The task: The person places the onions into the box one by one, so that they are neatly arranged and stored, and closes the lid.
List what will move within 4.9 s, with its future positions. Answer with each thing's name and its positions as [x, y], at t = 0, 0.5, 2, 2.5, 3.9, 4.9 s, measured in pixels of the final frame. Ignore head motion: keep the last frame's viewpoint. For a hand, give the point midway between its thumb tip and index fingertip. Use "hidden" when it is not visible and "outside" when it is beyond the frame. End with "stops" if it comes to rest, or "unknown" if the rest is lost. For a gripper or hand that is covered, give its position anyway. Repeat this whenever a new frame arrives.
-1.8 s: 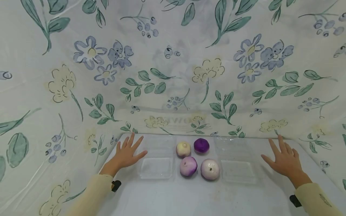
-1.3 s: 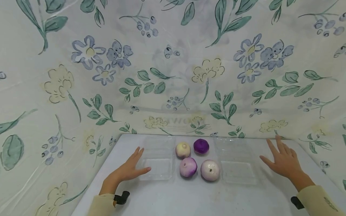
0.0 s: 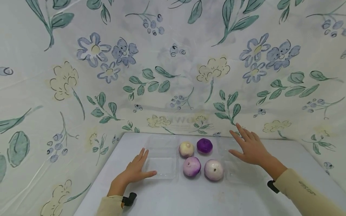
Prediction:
pink-purple onion: [192, 167] [192, 167] [190, 170] [188, 169] [167, 155] [154, 161]
right hand: [221, 141] [201, 148] [175, 168] [174, 168] [153, 154] [142, 160]

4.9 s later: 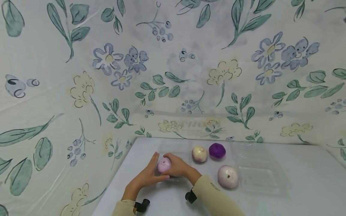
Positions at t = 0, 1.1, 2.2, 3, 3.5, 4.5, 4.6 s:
right hand: [154, 164] [161, 158] [176, 150] [184, 147] [184, 151] [184, 158] [185, 157]

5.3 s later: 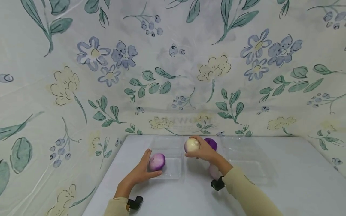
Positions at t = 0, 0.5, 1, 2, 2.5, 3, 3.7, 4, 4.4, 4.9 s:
cream-yellow onion: [192, 146] [188, 147] [180, 152] [172, 159] [172, 160] stops
right hand: [178, 144] [175, 144] [169, 150] [162, 158] [161, 159] [161, 154] [169, 139] [170, 138] [173, 140] [173, 141]

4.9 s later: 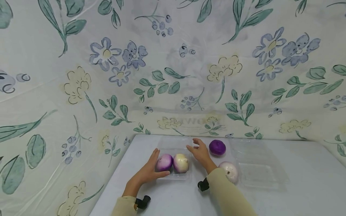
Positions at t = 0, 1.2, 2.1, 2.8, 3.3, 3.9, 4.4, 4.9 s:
right hand: [181, 142] [181, 143] [181, 143] [183, 144] [185, 144] [186, 145] [186, 147] [187, 149]

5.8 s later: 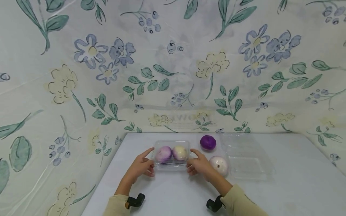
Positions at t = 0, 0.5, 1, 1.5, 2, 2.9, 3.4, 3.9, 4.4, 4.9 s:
pink-purple onion: [164, 155] [164, 155] [165, 155] [166, 154] [165, 150] [167, 145] stops
cream-yellow onion: [180, 154] [180, 154] [181, 154] [181, 153] [181, 148] [181, 144] stops
clear plastic clamshell box: [171, 157] [172, 156] [172, 157] [172, 156] [172, 152] [174, 148] stops
left hand: [145, 154] [147, 154] [148, 151] [156, 154] [156, 149] [156, 142] [149, 138] [140, 138] stops
right hand: [180, 154] [181, 155] [178, 152] [170, 154] [170, 150] [170, 143] [191, 138] [218, 138] [236, 142] [239, 146]

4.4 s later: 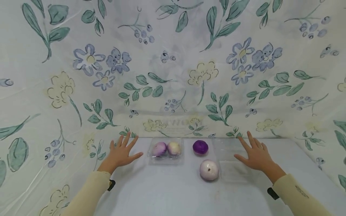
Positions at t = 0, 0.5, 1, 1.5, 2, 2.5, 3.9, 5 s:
left hand: [132, 144] [133, 144] [141, 141] [162, 139] [188, 149] [203, 161] [208, 165] [204, 165]
right hand: [227, 146] [230, 150] [229, 156] [235, 159] [236, 161] stops

